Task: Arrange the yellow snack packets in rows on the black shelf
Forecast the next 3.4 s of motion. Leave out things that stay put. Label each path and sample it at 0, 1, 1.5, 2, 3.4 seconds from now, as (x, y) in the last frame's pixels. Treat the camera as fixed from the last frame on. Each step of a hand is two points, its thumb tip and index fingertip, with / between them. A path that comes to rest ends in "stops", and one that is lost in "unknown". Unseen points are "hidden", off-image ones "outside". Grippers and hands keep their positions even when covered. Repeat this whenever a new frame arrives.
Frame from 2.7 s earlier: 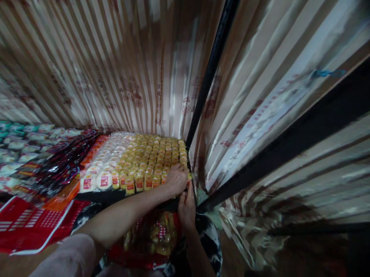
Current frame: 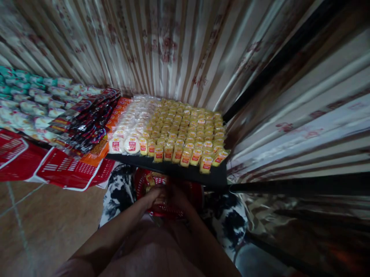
yellow snack packet: hidden (189, 188) (216, 174) (225, 169) (215, 160)
left hand: (168, 190)/(167, 191) (187, 197)/(189, 186) (209, 180)/(212, 174) (219, 175)/(221, 169) (208, 177)/(214, 172)
right hand: (169, 193)/(166, 189) (195, 192)/(197, 179) (219, 181)/(222, 172) (224, 179)/(230, 171) (223, 165)/(223, 158)

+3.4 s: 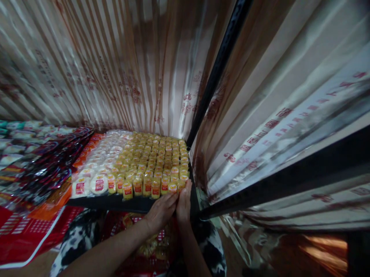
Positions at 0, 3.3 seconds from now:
right hand: (186, 190)/(189, 181) (190, 150)/(190, 147)

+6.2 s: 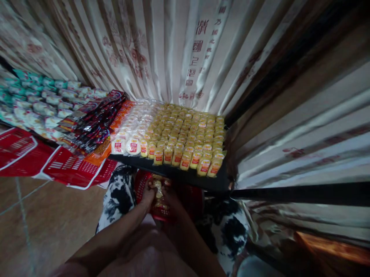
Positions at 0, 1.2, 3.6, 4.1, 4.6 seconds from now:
yellow snack packet: (157, 187) (186, 188) hidden (224, 121) (229, 132)
left hand: (157, 189)/(151, 178) (185, 198)/(179, 182) unknown
right hand: (162, 186)/(159, 188) (195, 191)/(197, 176) unknown

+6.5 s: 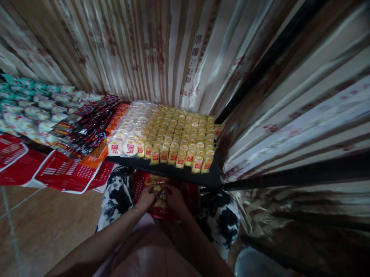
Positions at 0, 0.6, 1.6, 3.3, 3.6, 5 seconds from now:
yellow snack packet: (157, 190) (173, 177) (227, 130) (221, 128) (220, 131) (220, 131)
left hand: (157, 192)/(159, 188) (179, 179)/(177, 180) (231, 128)/(232, 124) (229, 137)/(229, 137) (229, 149)/(230, 148) unknown
right hand: (165, 189)/(160, 187) (177, 187)/(177, 173) (233, 138)/(237, 131) (228, 139)/(223, 138) (230, 148)/(225, 145) (153, 189)/(152, 187)

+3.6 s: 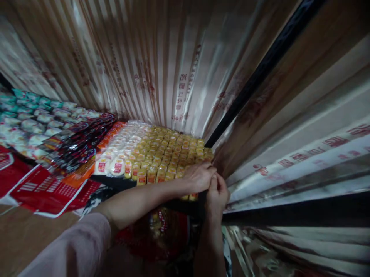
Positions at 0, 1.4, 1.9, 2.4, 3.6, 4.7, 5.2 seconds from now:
yellow snack packet: hidden hidden hidden (141, 212) (175, 188) (214, 160) (210, 160)
right hand: (213, 176)/(211, 172) (138, 215)/(137, 213) unknown

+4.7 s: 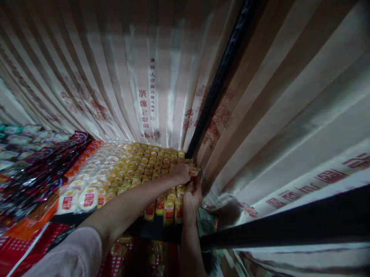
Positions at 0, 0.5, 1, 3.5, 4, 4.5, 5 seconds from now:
yellow snack packet: hidden hidden hidden (126, 258) (118, 256) (121, 252) (173, 199)
right hand: (191, 183)/(195, 175) (191, 183)/(189, 178) (195, 181)/(189, 181) unknown

